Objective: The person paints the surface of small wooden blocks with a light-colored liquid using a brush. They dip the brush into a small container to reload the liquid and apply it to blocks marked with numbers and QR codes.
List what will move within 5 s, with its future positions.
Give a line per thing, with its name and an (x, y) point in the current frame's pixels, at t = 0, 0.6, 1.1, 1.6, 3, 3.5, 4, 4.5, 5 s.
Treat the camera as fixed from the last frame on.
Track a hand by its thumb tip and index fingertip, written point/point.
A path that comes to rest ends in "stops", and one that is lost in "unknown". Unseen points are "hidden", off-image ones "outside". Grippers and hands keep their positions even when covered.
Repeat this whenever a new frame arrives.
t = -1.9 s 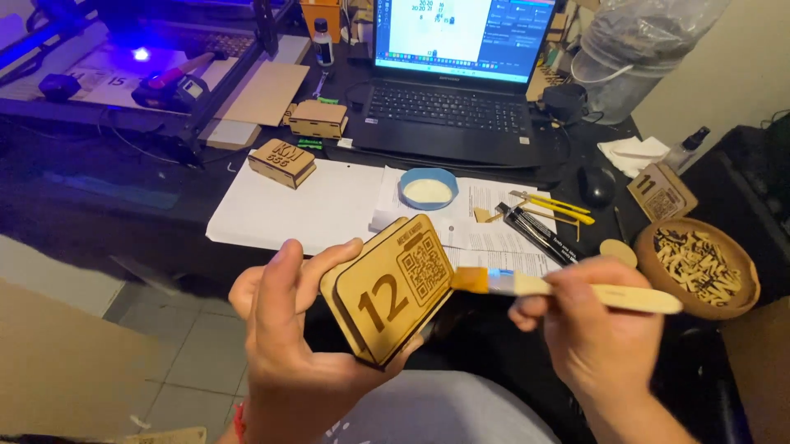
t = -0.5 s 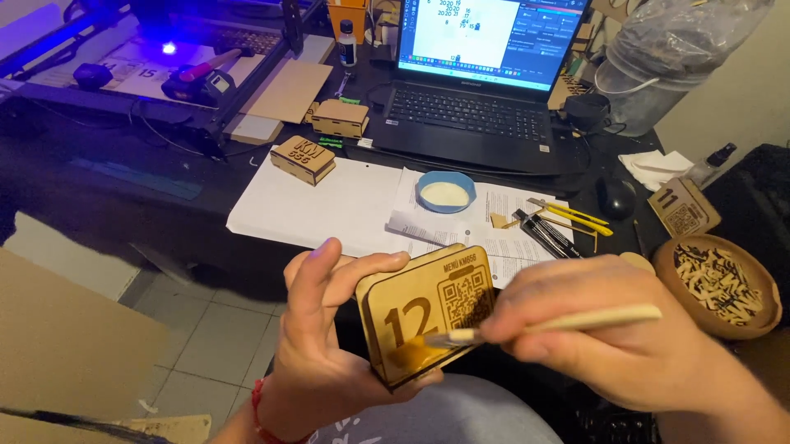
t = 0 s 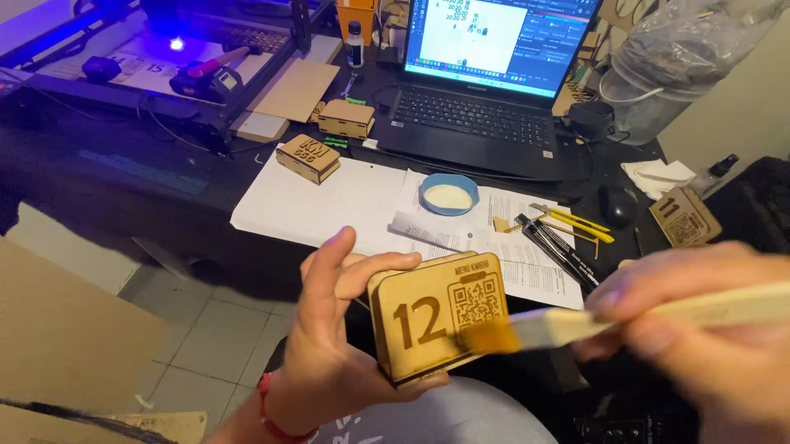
flat paintbrush with wooden handle: (605, 321) (544, 316) (546, 345) (576, 392) (590, 305) (622, 274) (628, 256) (552, 283) (596, 277)
wooden stand numbered 12: (438, 317) (437, 308) (435, 311) (435, 315) (443, 319) (448, 318) (461, 313) (471, 350) (479, 343)
left hand: (444, 384)/(349, 230) (443, 372)/(346, 229) (449, 361)/(356, 251) (441, 375)/(352, 244) (462, 359)/(364, 256) (468, 354)/(377, 263) (459, 312)/(480, 300) (476, 348)/(494, 305) (478, 365)/(470, 305)
right hand: (619, 330)/(592, 314) (536, 309)/(527, 304) (531, 342)/(519, 335) (558, 411)/(531, 385) (573, 289)/(557, 287) (609, 259)/(598, 261) (625, 264)/(612, 247) (576, 313)/(552, 285) (591, 326)/(604, 289)

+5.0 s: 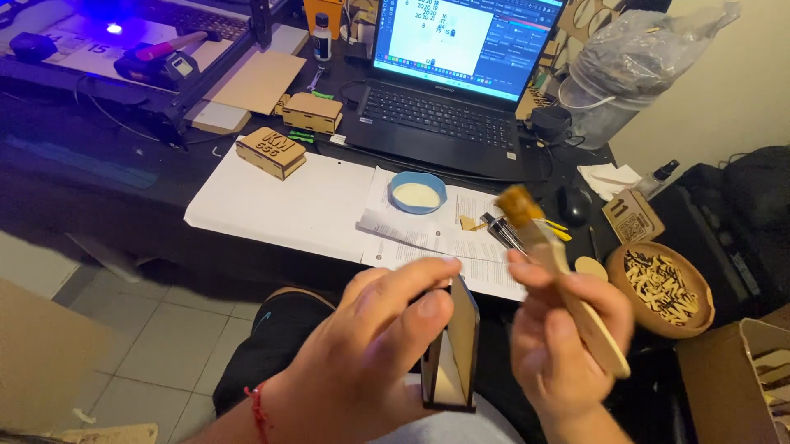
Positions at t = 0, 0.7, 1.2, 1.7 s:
flat paintbrush with wooden handle: (562, 276) (513, 303) (518, 306) (534, 308)
wooden stand numbered 12: (451, 345) (458, 347) (460, 346) (471, 353)
left hand: (449, 367)/(443, 307) (479, 397)/(465, 298) (472, 398)/(455, 272) (474, 424)/(462, 281)
right hand: (557, 324)/(569, 288) (466, 405)/(501, 310) (468, 415)/(507, 313) (505, 419)/(528, 320)

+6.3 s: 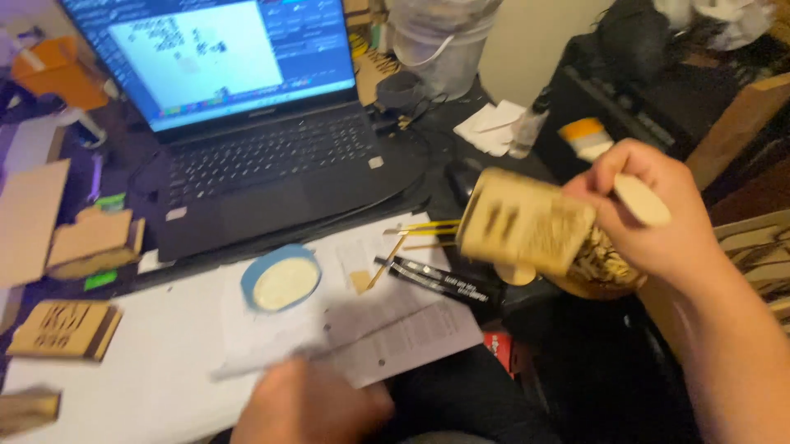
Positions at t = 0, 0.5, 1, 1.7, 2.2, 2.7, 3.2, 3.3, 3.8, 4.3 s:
flat paintbrush with wooden handle: (614, 170) (319, 389) (270, 279) (287, 260) (283, 267) (272, 272) (335, 254) (339, 273) outside outside
wooden stand numbered 11: (526, 224) outside (110, 338) (172, 297) (169, 298) (172, 303) (116, 377) (119, 410) outside outside
left hand: (468, 413)/(416, 298) outside (129, 369)/(77, 323) (164, 315)/(181, 271) (171, 311)/(181, 278) (165, 317)/(185, 279) (160, 397)/(70, 360) (157, 436)/(64, 394) outside outside
right hand: (569, 194)/(599, 197) (307, 428)/(326, 416) (273, 290)/(260, 281) (293, 275)/(275, 272) (276, 276)/(290, 276) (269, 266)/(266, 280) (348, 242)/(333, 246) (356, 259)/(337, 260) outside outside

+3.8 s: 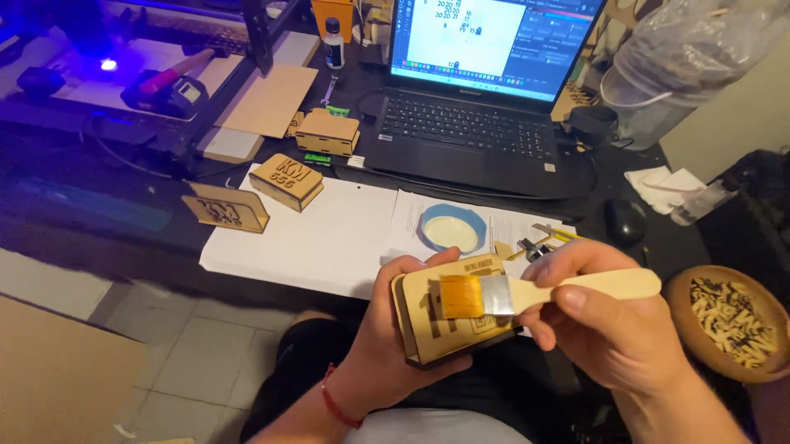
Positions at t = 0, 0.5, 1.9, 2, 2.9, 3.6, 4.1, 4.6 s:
flat paintbrush with wooden handle: (548, 291) (626, 340) (584, 358) (615, 351) (605, 330) (664, 397) (681, 402) outside
wooden stand numbered 11: (453, 308) (464, 383) (453, 378) (453, 372) (449, 402) (438, 403) stops
left hand: (469, 363)/(430, 274) (459, 441)/(419, 344) (468, 425)/(426, 348) (474, 433)/(426, 342) (422, 393)/(405, 357) (399, 391)/(391, 357) (405, 408)/(388, 368) outside/(402, 383)
right hand: (563, 296)/(544, 282) (639, 337)/(611, 328) (581, 346)/(555, 344) (611, 340)/(586, 339) (616, 313)/(592, 315) (681, 386)/(644, 375) (680, 400)/(649, 391) outside

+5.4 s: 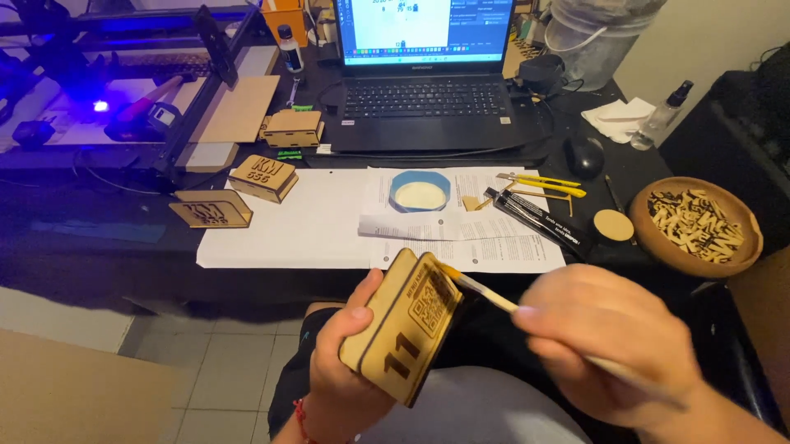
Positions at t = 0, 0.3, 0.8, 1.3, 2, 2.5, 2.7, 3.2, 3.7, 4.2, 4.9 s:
flat paintbrush with wooden handle: (543, 323) (496, 381) (488, 416) (561, 271) (526, 303) (520, 280) (480, 322) (515, 294) (505, 264) (492, 362) (459, 405)
wooden stand numbered 11: (401, 326) (394, 321) (393, 321) (391, 318) (393, 311) (379, 311) (388, 302) (379, 307) (384, 308) (379, 304) (379, 305)
left hand: (361, 316)/(381, 277) (400, 350)/(358, 311) (414, 352)/(353, 317) (351, 300)/(373, 258) (408, 361)/(362, 281) (404, 362)/(355, 284) (414, 345)/(365, 277) (406, 339)/(353, 285) (412, 331)/(350, 304) (403, 323)/(347, 296) (406, 324)/(346, 297)
right hand: (532, 352)/(511, 329) (506, 410)/(492, 378) (499, 429)/(481, 406) (565, 265)/(546, 262) (541, 318)/(519, 314) (505, 280)/(499, 279) (472, 324)/(463, 320) (496, 298)/(489, 292) (492, 254)/(493, 272) (482, 378)/(471, 361) (486, 423)/(464, 392)

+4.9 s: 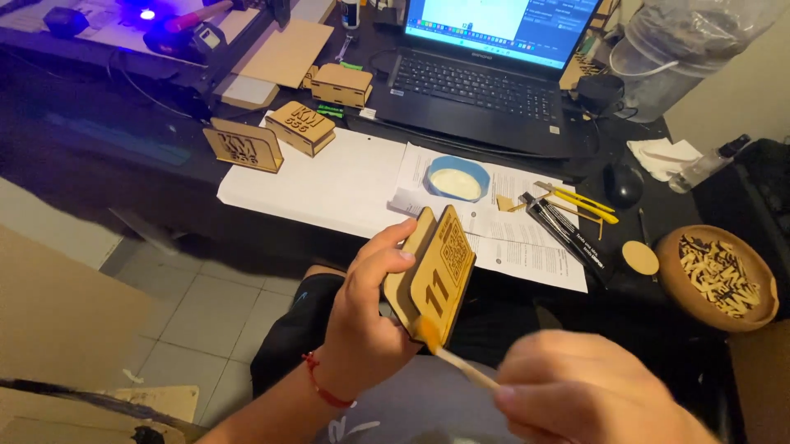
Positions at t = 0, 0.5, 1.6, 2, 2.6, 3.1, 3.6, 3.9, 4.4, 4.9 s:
flat paintbrush with wooden handle: (506, 392) (562, 364) (567, 277) (609, 335) (583, 294) (566, 292) (589, 301) (606, 281) (544, 301) (676, 296)
wooden stand numbered 11: (431, 276) (428, 269) (459, 294) (447, 298) (458, 288) (465, 300) (459, 297) (459, 293) (456, 295) (432, 291)
left hand: (449, 303)/(405, 260) (444, 292)/(404, 253) (469, 352)/(439, 257) (459, 333)/(439, 259) (471, 338)/(444, 248) (481, 341)/(451, 253) (481, 335)/(454, 246) (473, 336)/(452, 242) (477, 331)/(441, 244) (441, 348)/(408, 243)
right hand: (535, 415)/(512, 381) (556, 386)/(535, 360) (554, 283)/(535, 281) (606, 333)/(591, 323) (605, 282)/(582, 279) (567, 283)/(551, 286) (589, 282)/(572, 289) (609, 264)/(590, 265) (548, 295)/(537, 296) (671, 315)/(667, 284)

